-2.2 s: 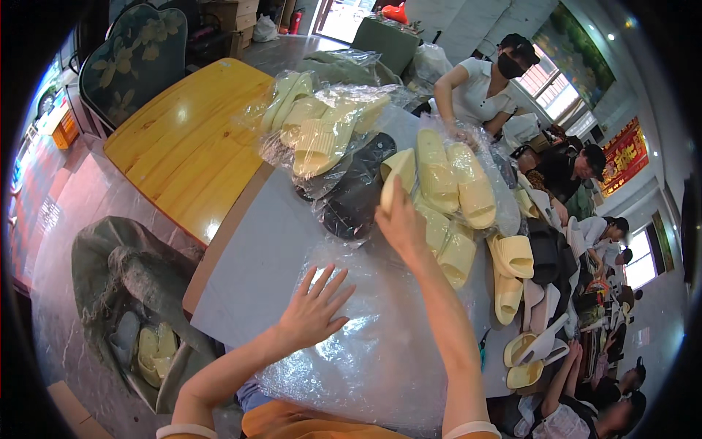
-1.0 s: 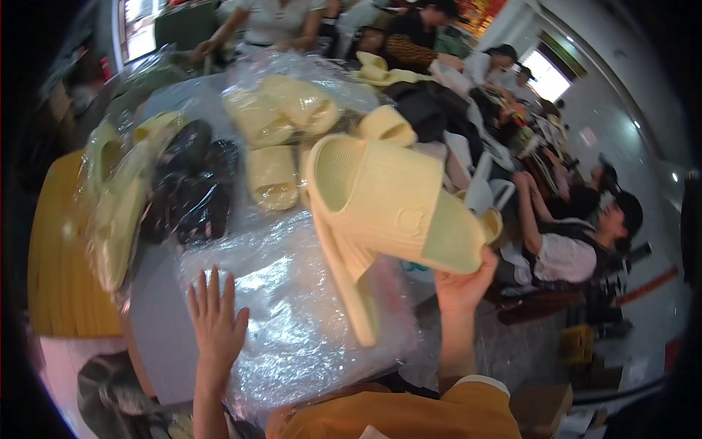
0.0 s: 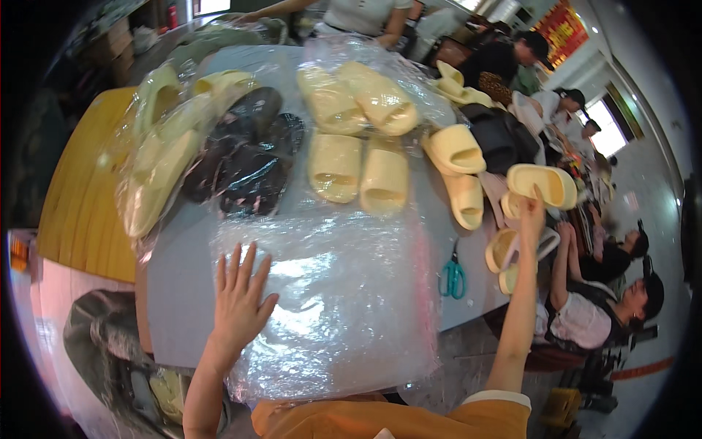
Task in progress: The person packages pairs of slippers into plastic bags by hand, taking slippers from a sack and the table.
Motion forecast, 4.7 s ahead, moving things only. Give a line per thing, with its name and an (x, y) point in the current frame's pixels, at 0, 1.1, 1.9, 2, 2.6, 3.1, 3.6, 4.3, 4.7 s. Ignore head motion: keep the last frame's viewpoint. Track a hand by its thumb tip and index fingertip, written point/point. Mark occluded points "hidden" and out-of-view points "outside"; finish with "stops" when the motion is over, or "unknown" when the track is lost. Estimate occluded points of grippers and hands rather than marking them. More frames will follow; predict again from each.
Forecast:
pair of large yellow slippers: (537, 191) (467, 219) stops
pair of yellow slippers: (162, 170) (148, 178) (330, 349) (353, 333) (284, 266) (292, 314) stops
clear plastic bag: (162, 173) (141, 184) (343, 355) (365, 339) (287, 273) (309, 300) (313, 308) stops
pair of black slippers: hidden (325, 220) (325, 220) (325, 220) (325, 220) (325, 220) (352, 181) (358, 147) (358, 147)
clear plastic bag: hidden (326, 211) (326, 211) (326, 211) (326, 211) (326, 211) (350, 177) (359, 144) (359, 144)
left hand: (269, 297)/(265, 258) (285, 297)/(272, 258) (273, 293)/(262, 254) (270, 293)/(261, 254) (167, 280)/(219, 262) (224, 289)/(228, 248) (236, 297)/(227, 247) stops
right hand: (522, 194)/(531, 182) (191, 147)/(169, 141) (389, 286)/(375, 273) (397, 258)/(393, 245) (388, 228)/(359, 215) (381, 355)/(368, 338) (397, 174)/(406, 152) (441, 133)/(443, 108) (405, 297)/(404, 281)

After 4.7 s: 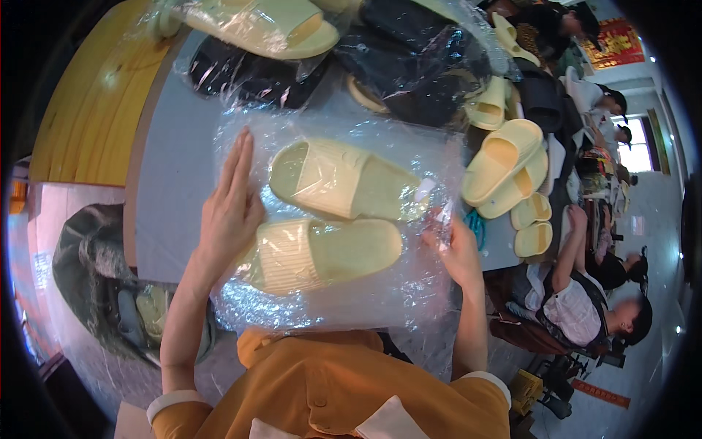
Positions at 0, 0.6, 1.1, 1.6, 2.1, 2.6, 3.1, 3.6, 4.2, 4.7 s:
pair of yellow slippers: (332, 217) (321, 215) (301, 214) (334, 211) (383, 218) (385, 218) (392, 222) (540, 252) (535, 221) (532, 232)
clear plastic bag: (340, 223) (339, 224) (326, 218) (343, 217) (340, 220) stops
left hand: (247, 198)/(247, 135) (253, 199)/(268, 144) (232, 187)/(240, 133) (263, 204)/(258, 156) (266, 217)/(267, 167) (264, 206)/(269, 165) (267, 202)/(264, 167) (294, 210)/(275, 159) (290, 214)/(285, 161) (291, 220)/(289, 170)
right hand: (432, 230)/(433, 213) (418, 222)/(434, 192) (384, 251)/(390, 192) (389, 249)/(385, 208) (429, 246)/(435, 216) (428, 246)/(433, 217) (434, 250)/(437, 225) (523, 294)/(528, 291) (516, 240)/(524, 230) (404, 243)/(392, 205)

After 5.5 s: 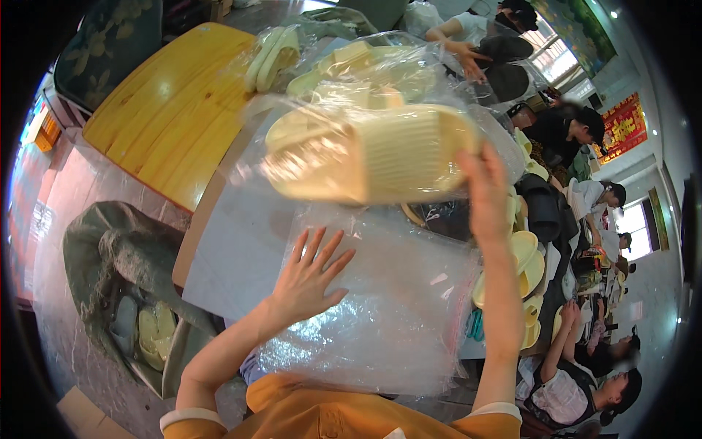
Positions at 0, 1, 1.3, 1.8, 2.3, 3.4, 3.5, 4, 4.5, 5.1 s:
pair of yellow slippers: (367, 148) (384, 306) (390, 305) (370, 305) (373, 301) (382, 310) (383, 311) (382, 311) (395, 310) (396, 311)
clear plastic bag: (362, 148) (377, 304) (384, 307) (377, 307) (374, 303) (381, 307) (380, 307) (367, 294) (370, 294) (373, 294)
left hand: (342, 291)/(348, 253) (309, 238)/(317, 218) (340, 234)/(336, 216) (303, 219)/(302, 200) (300, 225)/(312, 211) (324, 260)/(333, 227) (328, 269)/(334, 234) (324, 295)/(320, 247) unknown
right hand: (459, 150)/(454, 137) (380, 259)/(355, 237) (466, 284)/(458, 277) (460, 297)/(452, 292) (438, 298)/(435, 280) (426, 330)/(425, 300) (426, 330)/(426, 299) (414, 326)/(416, 298) (419, 329)/(428, 293) (424, 330)/(429, 305)

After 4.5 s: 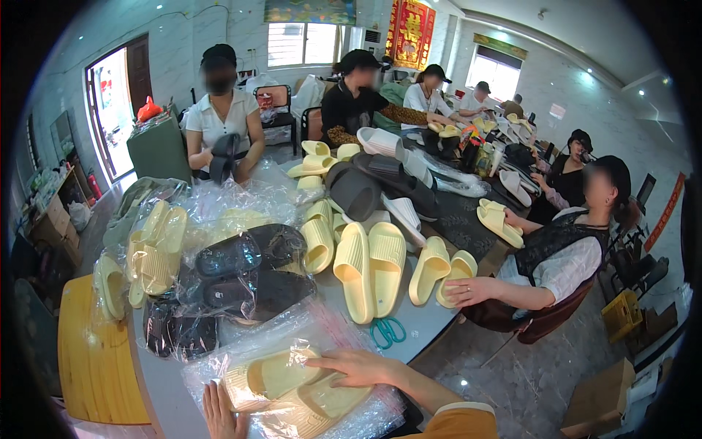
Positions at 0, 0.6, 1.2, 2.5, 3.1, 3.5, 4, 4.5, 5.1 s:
pair of yellow slippers: (296, 392) (299, 392) (310, 388) (438, 277) stops
right hand: (333, 386)/(306, 361) (334, 386)/(317, 367) (349, 380)/(342, 364) (443, 349)/(435, 351) (385, 419)/(379, 419) (407, 387)/(404, 387) (359, 353)/(358, 351) (263, 362)/(265, 356) (255, 376)/(258, 367)

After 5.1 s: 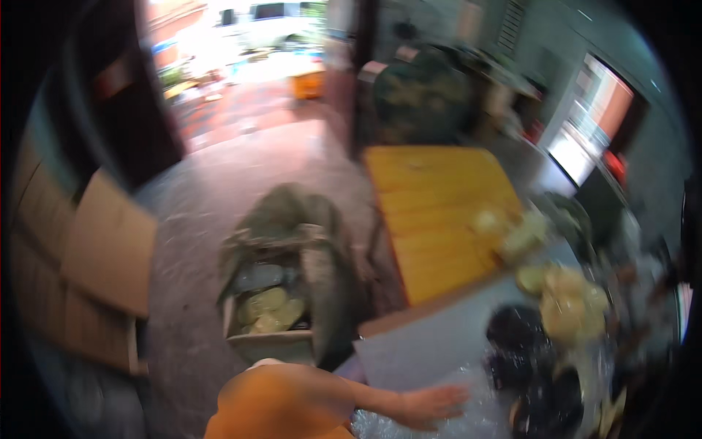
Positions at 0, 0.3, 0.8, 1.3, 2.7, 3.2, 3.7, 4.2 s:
left hand: (434, 427)/(461, 410) (422, 412)/(454, 395) (423, 411)/(457, 403) (433, 415)/(462, 407) (433, 412)/(461, 401) (421, 410)/(456, 399) (422, 413)/(457, 404) (426, 423)/(458, 408)
right hand: (454, 410)/(456, 404) outside outside outside outside outside outside outside

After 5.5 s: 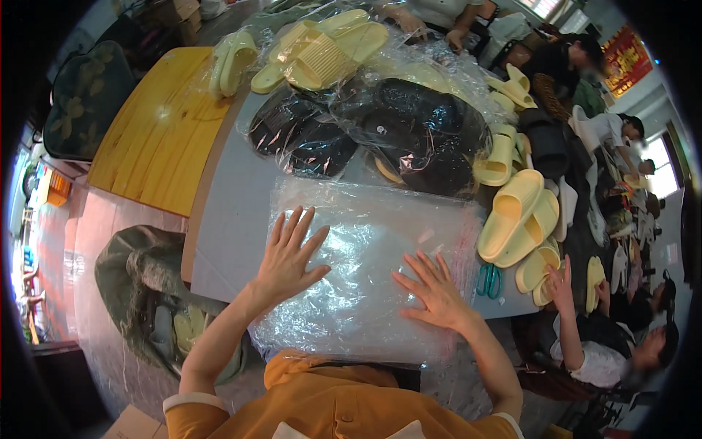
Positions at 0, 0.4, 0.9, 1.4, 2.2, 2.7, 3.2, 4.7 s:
pair of black slippers: (426, 134) (426, 134) (449, 69) (358, 228) (350, 262) (353, 247) (357, 257) hidden
clear plastic bag: (422, 132) (422, 132) (454, 69) (356, 227) (364, 268) (367, 258) stops
left hand: (327, 269)/(326, 230) (327, 266)/(325, 228) (328, 265)/(325, 227) (300, 234)/(309, 214) (283, 178)/(297, 171) (283, 179)/(288, 165) (279, 180)/(281, 165) (289, 183)/(290, 165)
right hand: (408, 304)/(402, 274) (456, 106)/(465, 75) (493, 36)/(503, 30) (474, 189)/(498, 146) (428, 343)/(417, 338) (458, 296)/(452, 283) (411, 286)/(411, 248) (520, 281)/(523, 263)

